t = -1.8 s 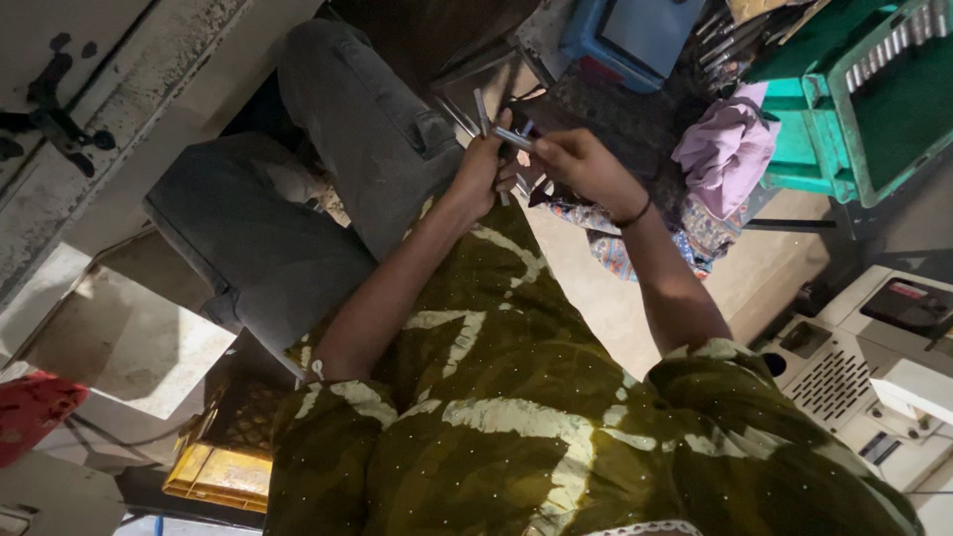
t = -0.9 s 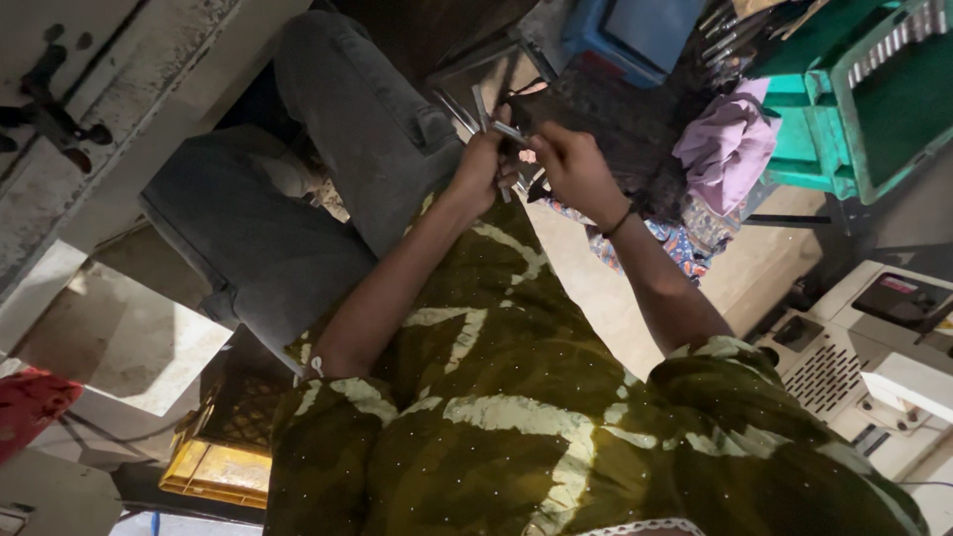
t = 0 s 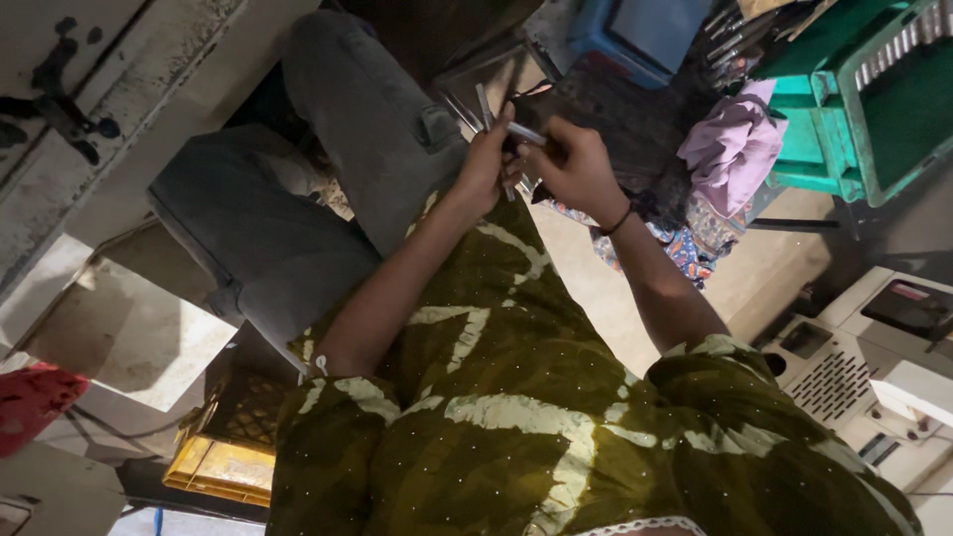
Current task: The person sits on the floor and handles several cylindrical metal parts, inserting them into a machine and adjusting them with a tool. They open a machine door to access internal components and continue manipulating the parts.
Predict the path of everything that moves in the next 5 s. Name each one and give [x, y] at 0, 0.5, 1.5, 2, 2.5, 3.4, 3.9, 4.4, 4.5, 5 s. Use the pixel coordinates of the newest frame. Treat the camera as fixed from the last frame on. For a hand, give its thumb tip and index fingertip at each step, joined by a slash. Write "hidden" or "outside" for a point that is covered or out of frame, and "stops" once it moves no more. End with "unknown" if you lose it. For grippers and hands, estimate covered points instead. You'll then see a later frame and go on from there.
cylindrical steel rod: [529, 134] [515, 133] [527, 76] [518, 56] [551, 18] [653, 49] [608, 129] [549, 131] [547, 129] [573, 124]
cylindrical steel rod: [494, 137] [493, 139] [506, 136] [512, 123] [523, 95] [567, 75] [532, 128] [542, 148] [533, 140] [534, 135]
left hand: [506, 107]/[518, 136] [507, 109]/[515, 139] [529, 117]/[535, 144] [537, 129]/[532, 135] [539, 125]/[529, 119] [507, 111]/[513, 138] [494, 111]/[502, 133] [517, 109]/[523, 135] [516, 107]/[524, 136] [507, 100]/[517, 130]
right hand: [525, 151]/[547, 150] [531, 140]/[542, 149] [506, 104]/[509, 102] [496, 83]/[517, 77] [523, 40]/[535, 14] [611, 44]/[624, 61] [580, 130]/[564, 134] [553, 144]/[548, 163] [548, 142]/[542, 155] [554, 140]/[552, 150]

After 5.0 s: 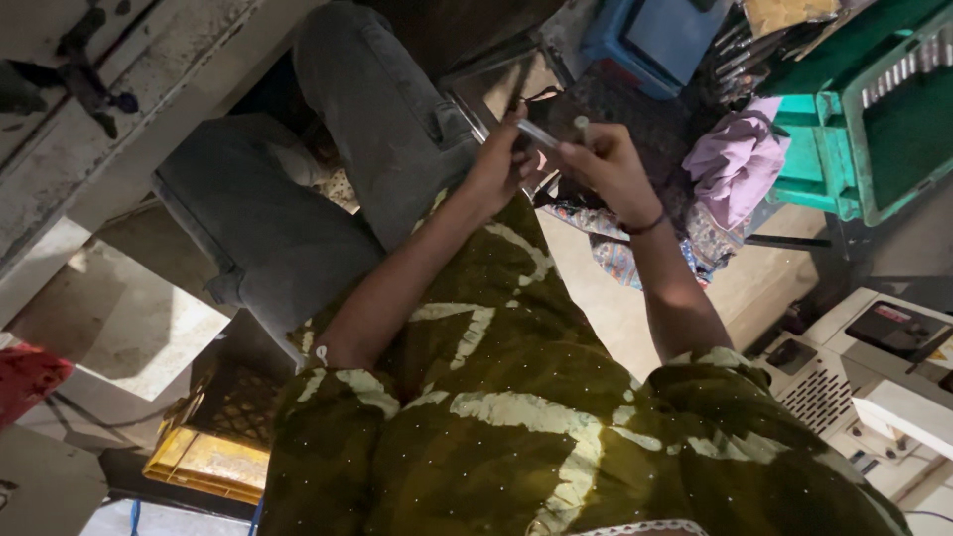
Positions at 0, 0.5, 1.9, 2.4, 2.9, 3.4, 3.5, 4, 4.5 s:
cylindrical steel rod: [585, 132] [573, 135] [567, 135] [636, 91] outside [670, 47] [669, 53] outside outside
cylindrical steel rod: [546, 141] [536, 136] [547, 139] [617, 82] outside [649, 40] [647, 50] outside outside
left hand: [520, 107]/[529, 137] [520, 117]/[523, 139] [529, 141]/[535, 143] [533, 140]/[552, 131] [536, 140]/[556, 161] [537, 135]/[550, 172] [537, 136]/[555, 166] [536, 140]/[548, 169] [537, 139]/[544, 171]
right hand: [566, 148]/[563, 158] [553, 144]/[549, 159] [538, 156]/[553, 135] [595, 118]/[602, 104] outside [667, 68]/[684, 19] [669, 68]/[686, 25] [685, 11]/outside [686, 11]/outside

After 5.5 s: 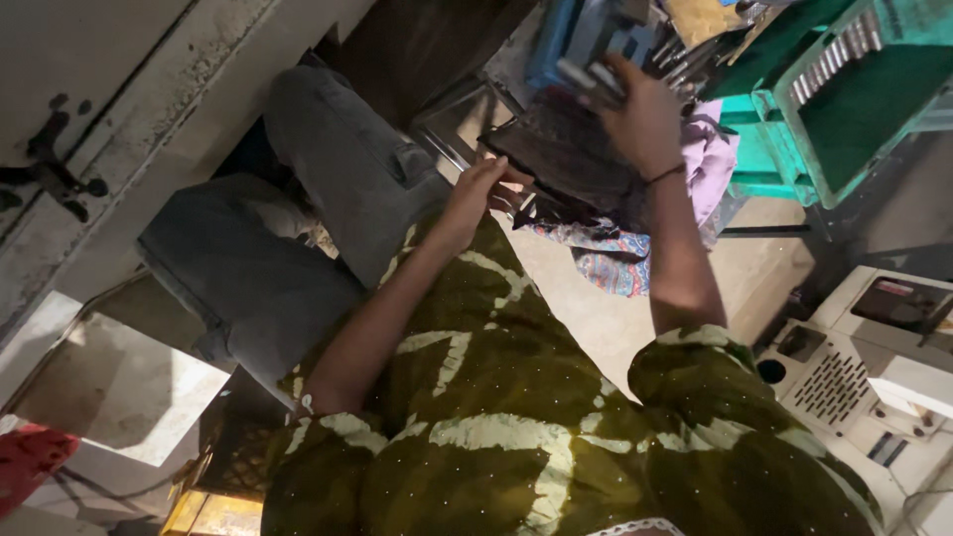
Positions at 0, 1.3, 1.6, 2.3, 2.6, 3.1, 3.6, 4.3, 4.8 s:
cylindrical steel rod: [609, 80] [517, 161] [541, 153] [516, 179] [511, 180] [509, 178] [507, 175] [525, 151] [483, 184]
cylindrical steel rod: [587, 83] [496, 158] [512, 144] [484, 188] [480, 193] [477, 188] [476, 186] [492, 150] [465, 181]
left hand: [502, 160]/[520, 179] [444, 138]/[498, 150] [439, 135]/[483, 153] [466, 140]/[484, 178] [471, 143]/[493, 177] [474, 141]/[492, 171] [472, 146]/[491, 178] [463, 142]/[487, 143] [464, 133]/[482, 145]
right hand: [586, 98]/[614, 57] [485, 183]/[497, 163] [517, 170]/[524, 164] [505, 197]/[510, 198] [502, 198]/[512, 204] [497, 195]/[507, 200] [498, 191]/[499, 198] [503, 169]/[502, 163] [483, 195]/[487, 177]

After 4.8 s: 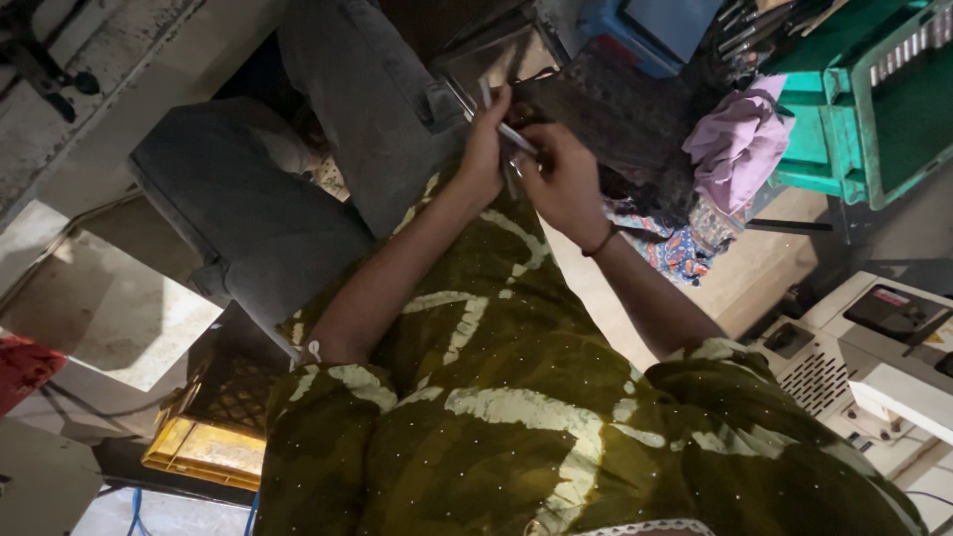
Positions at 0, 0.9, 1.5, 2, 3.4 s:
cylindrical steel rod: [520, 141] [529, 135] [526, 138] [529, 142] [513, 114]
left hand: [503, 82]/[520, 98] [527, 94]/[535, 129] [523, 98]/[527, 118] [529, 102]/[532, 118] [461, 84]/[524, 81]
right hand: [518, 154]/[525, 134] [545, 152]/[555, 124] [552, 148]/[554, 141] [551, 156]/[556, 140] [523, 152]/[530, 125]

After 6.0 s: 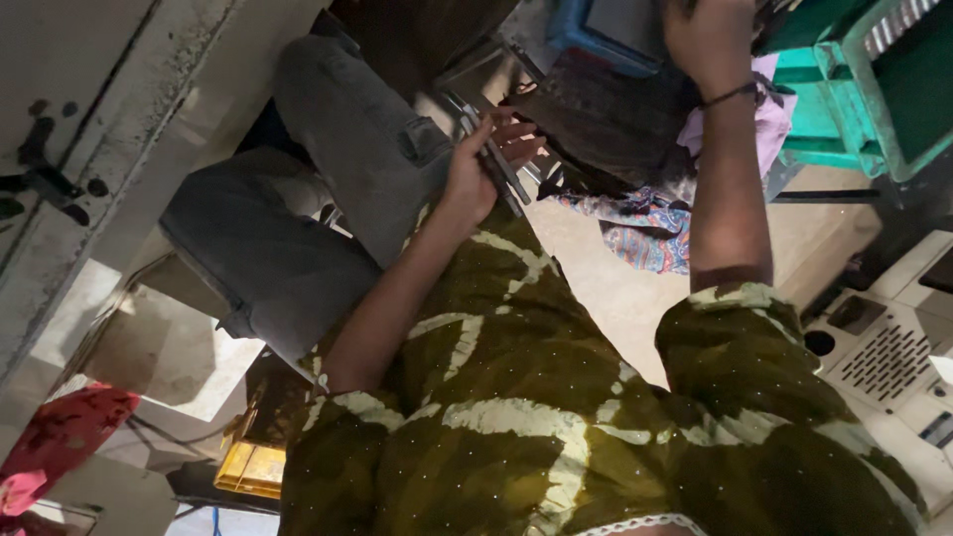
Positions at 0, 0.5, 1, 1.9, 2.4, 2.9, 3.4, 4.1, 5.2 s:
cylindrical steel rod: hidden hidden hidden [510, 123] outside hidden hidden hidden hidden
cylindrical steel rod: [497, 161] [499, 155] [498, 159] [524, 165] outside hidden hidden hidden hidden
left hand: [487, 116]/[513, 112] [490, 115]/[513, 114] [473, 105]/[519, 114] [446, 108]/[515, 98] [454, 109]/[511, 115] [462, 125]/[498, 127] [452, 123]/[487, 137] [451, 117]/[486, 133] [463, 115]/[498, 125]

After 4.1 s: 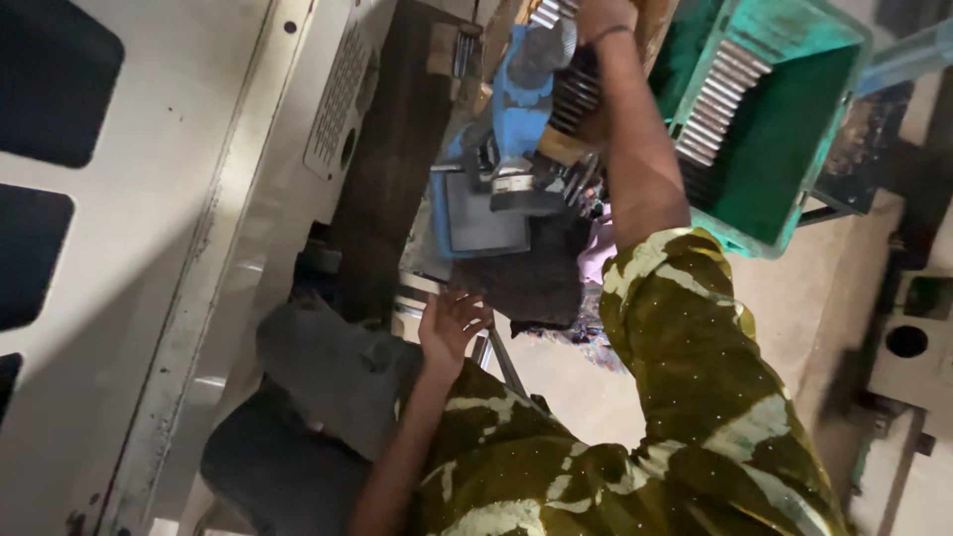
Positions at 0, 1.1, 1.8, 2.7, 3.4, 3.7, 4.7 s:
left hand: [430, 297]/[463, 296] [442, 287]/[476, 281] [450, 284]/[484, 279] [452, 282]/[486, 279] [446, 283]/[475, 281] [441, 279]/[473, 279] [241, 463]/[300, 422]
right hand: [576, 45]/[589, 2] [694, 71]/[702, 25] [685, 55]/[704, 19] [668, 76]/[700, 34] [653, 117]/[658, 98] [654, 132]/[647, 125] outside

